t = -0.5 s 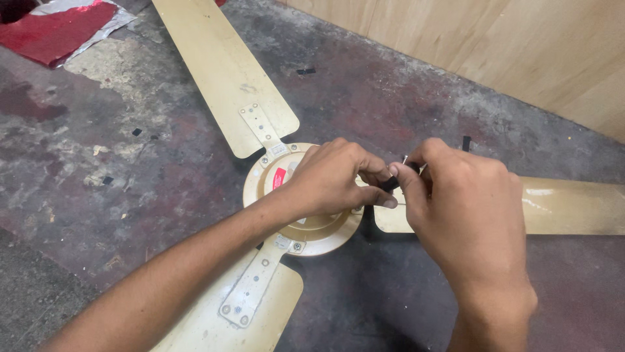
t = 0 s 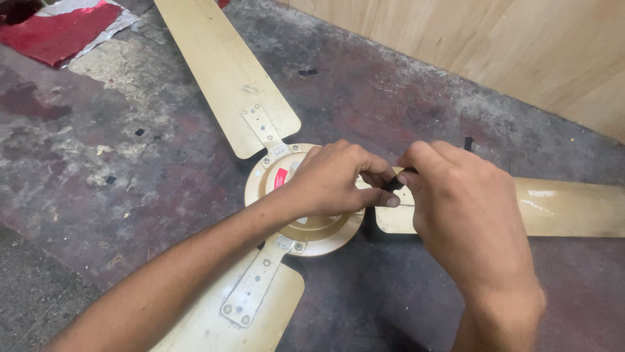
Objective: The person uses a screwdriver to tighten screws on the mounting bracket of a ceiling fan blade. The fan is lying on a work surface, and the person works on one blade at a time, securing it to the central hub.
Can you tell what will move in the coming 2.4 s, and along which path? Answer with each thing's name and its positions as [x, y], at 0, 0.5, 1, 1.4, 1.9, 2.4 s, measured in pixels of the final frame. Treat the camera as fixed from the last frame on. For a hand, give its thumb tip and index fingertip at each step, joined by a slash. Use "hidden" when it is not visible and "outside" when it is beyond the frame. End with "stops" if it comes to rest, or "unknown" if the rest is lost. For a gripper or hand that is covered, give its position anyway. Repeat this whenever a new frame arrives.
left hand: [395, 204]/[392, 188] [390, 198]/[395, 187] [394, 206]/[375, 187] [394, 198]/[398, 184] [387, 201]/[393, 185] [393, 205]/[371, 182]
right hand: [404, 172]/[409, 172] [430, 183]/[398, 170] [401, 170]/[413, 171] [413, 174]/[408, 169] [420, 195]/[392, 174] [397, 166]/[423, 171]

